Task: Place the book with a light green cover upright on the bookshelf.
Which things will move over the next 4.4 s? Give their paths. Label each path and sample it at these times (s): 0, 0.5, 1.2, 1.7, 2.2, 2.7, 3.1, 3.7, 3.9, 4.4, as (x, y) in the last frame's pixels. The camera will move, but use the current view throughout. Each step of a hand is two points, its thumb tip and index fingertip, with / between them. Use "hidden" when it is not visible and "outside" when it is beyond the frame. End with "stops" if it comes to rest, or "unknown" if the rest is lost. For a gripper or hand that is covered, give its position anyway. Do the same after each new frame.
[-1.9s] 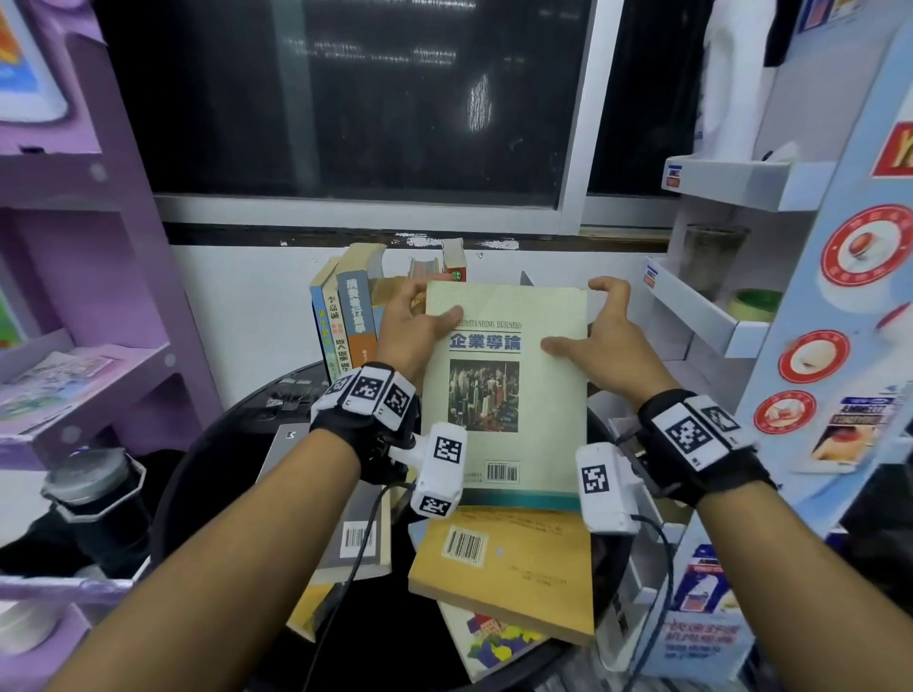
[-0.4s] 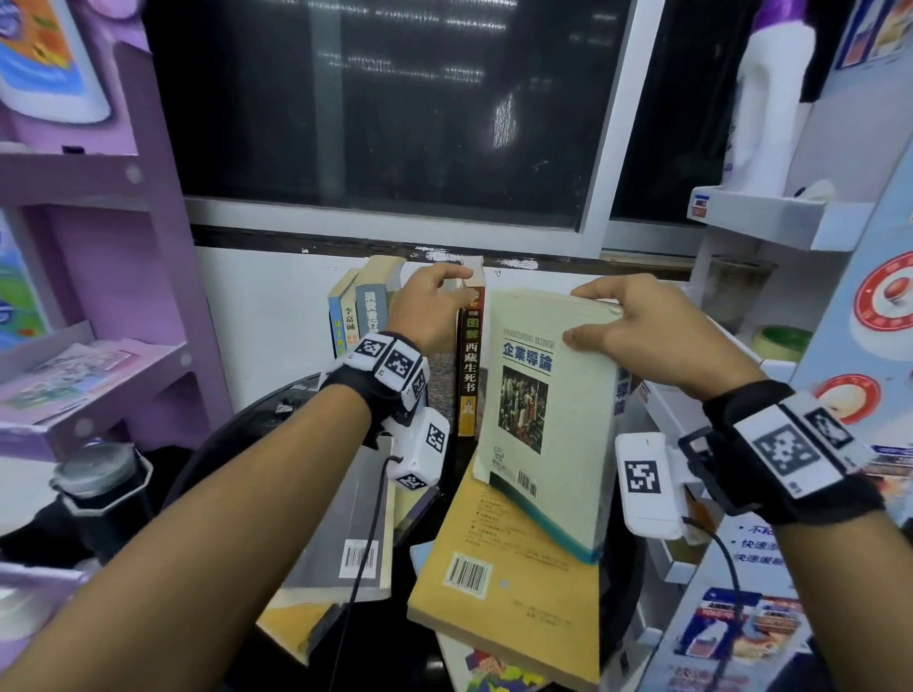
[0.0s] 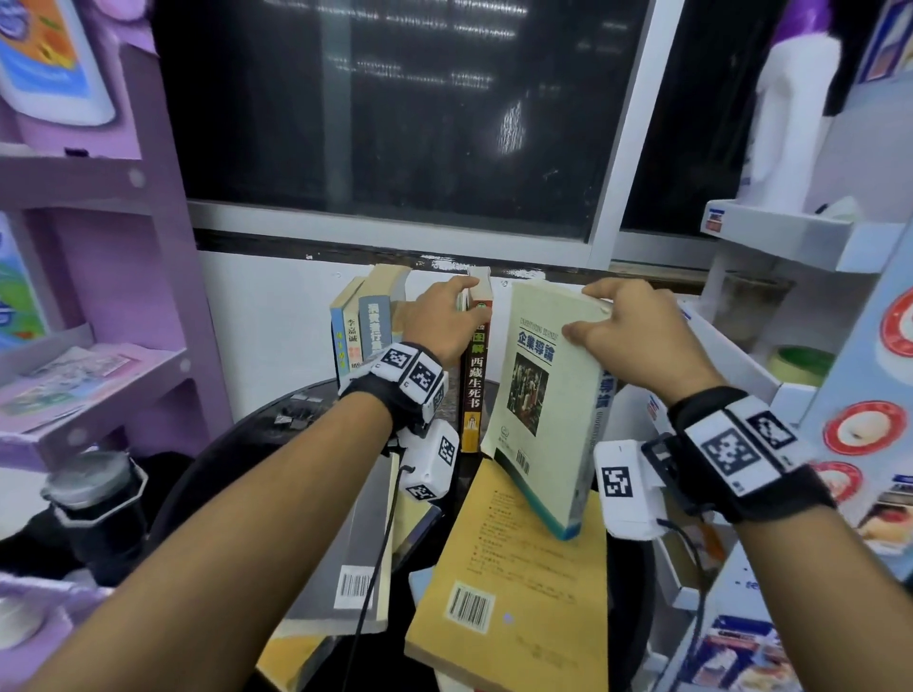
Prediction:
light green book: (545, 407) (526, 368) (502, 361) (494, 364) (493, 368) (489, 367) (488, 367) (490, 371) (489, 376) (481, 374)
left hand: (491, 304)/(479, 279) (486, 304)/(478, 284) (483, 314)/(478, 292) (484, 314)/(478, 290) (484, 313)/(478, 290) (483, 313)/(478, 293) (484, 313)/(478, 292) (473, 319)/(476, 294) (457, 329)/(462, 306) (414, 375)/(414, 355)
right hand: (569, 323)/(570, 301) (543, 308)/(552, 295) (509, 311)/(517, 303) (489, 318)/(502, 293) (484, 363)/(505, 291) (480, 358)/(500, 289) (480, 356)/(501, 287) (481, 352)/(504, 297) (480, 358)/(499, 305) (451, 401)/(476, 350)

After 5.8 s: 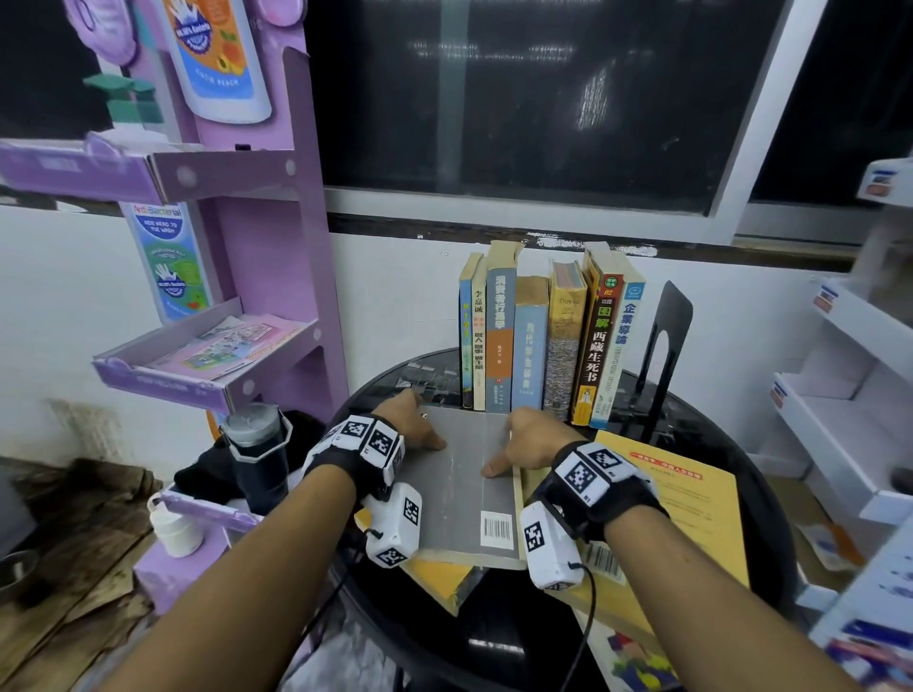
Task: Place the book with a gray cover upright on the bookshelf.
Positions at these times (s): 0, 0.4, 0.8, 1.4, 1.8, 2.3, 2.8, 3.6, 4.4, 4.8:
gray book: (459, 482) (458, 465) (477, 428) (527, 400) (599, 396) (695, 391) (692, 361) (647, 347) (639, 352) (635, 351)
left hand: (444, 446)/(417, 404) (445, 427)/(421, 374) (463, 369)/(446, 336) (515, 346)/(511, 300) (585, 326)/(585, 283) (650, 268)/(640, 252) (654, 280)/(633, 258) (646, 280)/(638, 265) stops
right hand: (481, 471)/(500, 442) (486, 443)/(508, 406) (497, 382)/(536, 330) (564, 357)/(554, 330) (626, 331)/(613, 303) (730, 327)/(719, 306) (715, 307)/(711, 292) (651, 292)/(655, 277) (635, 360)/(640, 280) (626, 360)/(636, 277)

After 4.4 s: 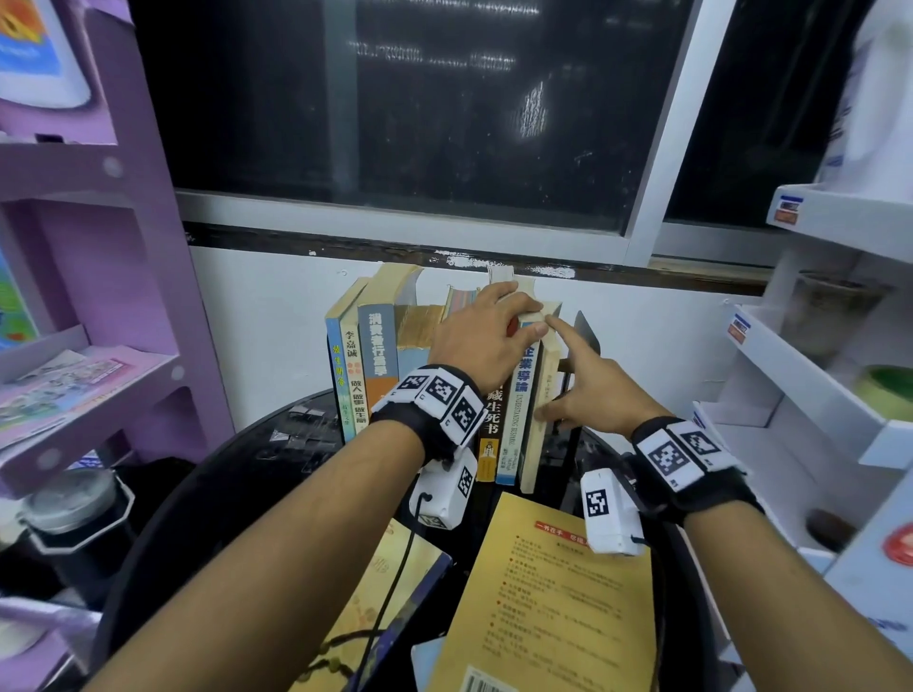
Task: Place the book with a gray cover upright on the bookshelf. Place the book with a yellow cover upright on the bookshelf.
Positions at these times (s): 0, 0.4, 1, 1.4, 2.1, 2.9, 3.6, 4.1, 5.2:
yellow book with barcode: (551, 602) (551, 602) (551, 602) (551, 602) (551, 602) (551, 602) (540, 613) (541, 601) (564, 501)
left hand: (540, 318)/(537, 302) (540, 318)/(536, 303) (541, 317)/(537, 302) (541, 317)/(537, 302) (540, 320)/(537, 302) (500, 407)/(505, 384) (533, 563)/(504, 503) (529, 541)/(504, 476) (541, 393)/(534, 367)
right hand: (538, 412)/(544, 316) (528, 412)/(538, 313) (527, 408)/(537, 314) (525, 409)/(538, 318) (525, 408)/(543, 310) (564, 493)/(576, 445) (595, 598)/(617, 561) (599, 579)/(624, 532) (640, 455)/(619, 399)

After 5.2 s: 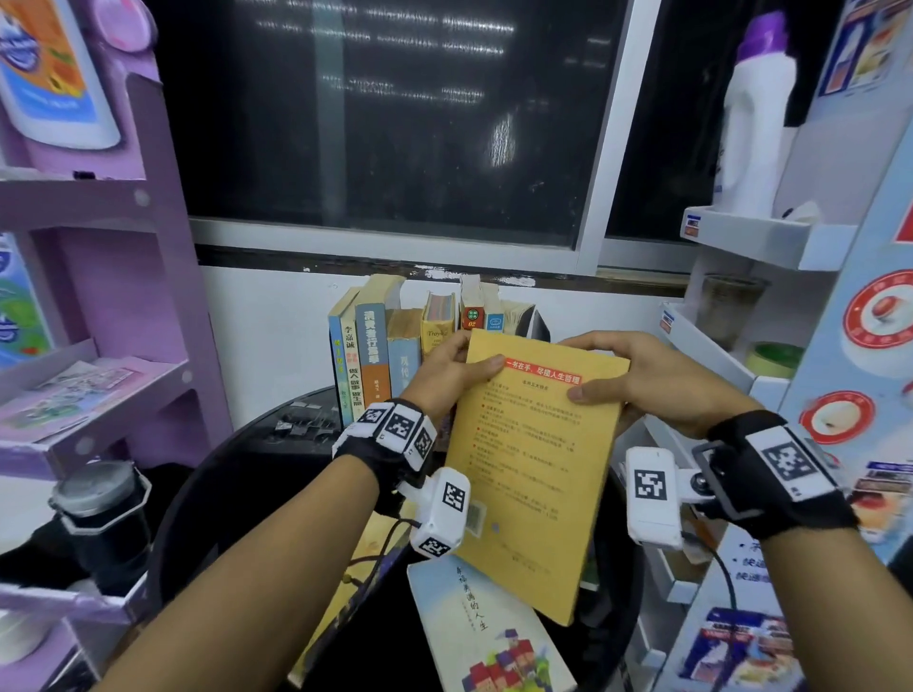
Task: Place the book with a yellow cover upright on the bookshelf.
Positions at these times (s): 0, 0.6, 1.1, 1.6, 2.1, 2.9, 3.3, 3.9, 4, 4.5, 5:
yellow book with barcode: (531, 468) (570, 428) (564, 402) (589, 388) (544, 360) (515, 360) (509, 358) (506, 358) (504, 357) (501, 354) (499, 351)
left hand: (501, 361)/(496, 345) (508, 316)/(498, 289) (514, 318)/(499, 291) (514, 322)/(499, 294) (510, 324)/(501, 297) (505, 328)/(501, 300) stops
right hand: (567, 393)/(552, 357) (586, 351)/(583, 316) (584, 333)/(580, 300) (611, 327)/(610, 291) (556, 307)/(561, 277) (516, 307)/(518, 294) (513, 302)/(517, 285) (508, 364)/(510, 297) stops

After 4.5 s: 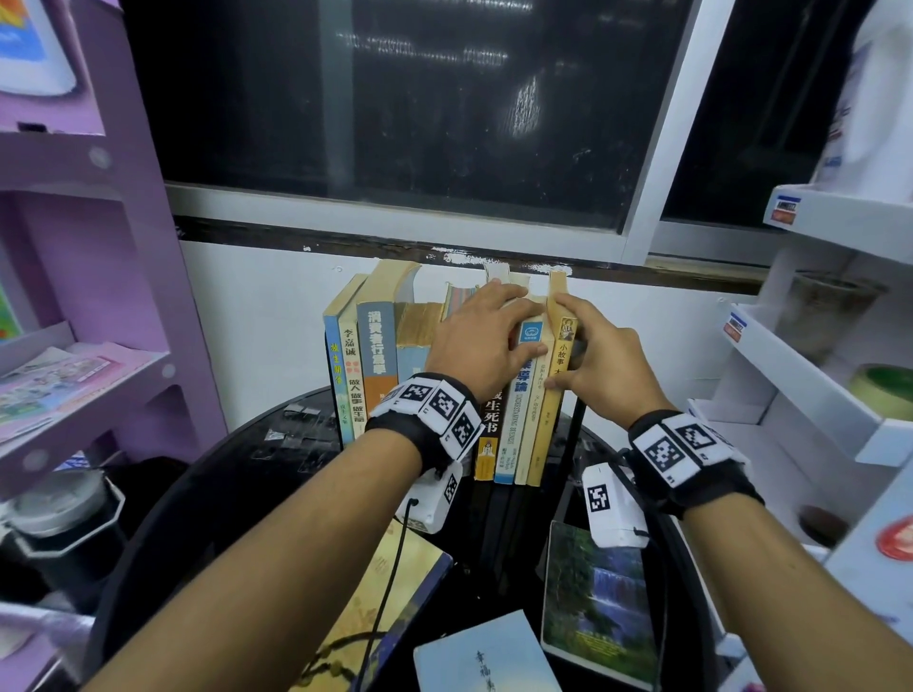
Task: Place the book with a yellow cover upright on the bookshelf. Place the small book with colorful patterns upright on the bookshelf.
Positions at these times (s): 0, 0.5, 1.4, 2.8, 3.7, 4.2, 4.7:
yellow book with barcode: (551, 388) (551, 388) (564, 402) stops
small book with colorful pattern: (484, 659) (484, 659) (484, 659) (510, 655) (552, 509) (602, 478) (578, 447)
left hand: (544, 340)/(540, 301) (543, 342)/(540, 300) (509, 435)/(511, 390) outside/(470, 609) (535, 457)/(535, 418) (559, 345)/(555, 301) (568, 347)/(564, 293)
right hand: (545, 381)/(553, 298) (544, 379)/(553, 296) (533, 510)/(540, 425) outside/(508, 600) (587, 488)/(574, 456) (632, 444)/(625, 419) (600, 417)/(598, 388)

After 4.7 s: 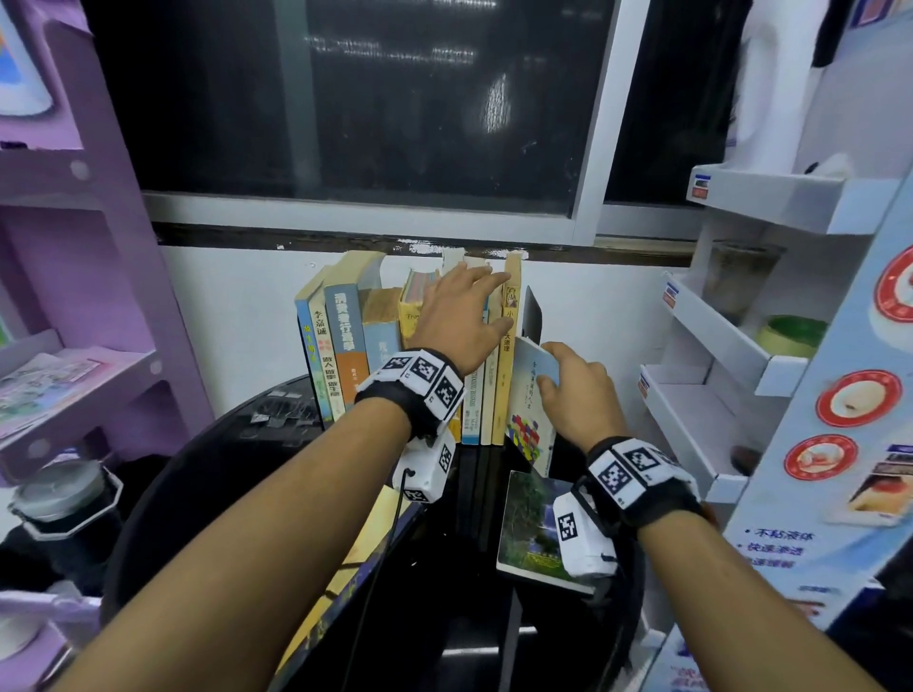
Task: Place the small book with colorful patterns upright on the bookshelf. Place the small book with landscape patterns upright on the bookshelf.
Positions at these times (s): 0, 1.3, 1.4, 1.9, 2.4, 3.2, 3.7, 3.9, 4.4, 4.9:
small book with colorful pattern: (532, 407) (507, 387) (506, 387) (502, 384) (502, 382) (515, 398) stops
small book with waterfall landscape cover: (539, 531) (539, 531) (539, 531) (539, 531) (539, 531) (539, 531) (545, 530) (545, 532) (542, 511) (538, 481)
left hand: (509, 314)/(505, 268) (500, 321)/(501, 280) (500, 320)/(500, 279) (500, 319)/(500, 281) (502, 323)/(502, 277) (503, 412)/(502, 380) (537, 501)/(523, 464) (541, 504)/(523, 464) (536, 495)/(515, 453) (527, 466)/(509, 432)
right hand: (541, 373)/(540, 349) (503, 398)/(503, 337) (505, 397)/(503, 335) (504, 396)/(505, 333) (506, 390)/(504, 337) (533, 483)/(543, 442) (549, 541)/(559, 476) (549, 542)/(559, 476) (548, 522)/(549, 455) (547, 481)/(547, 431)

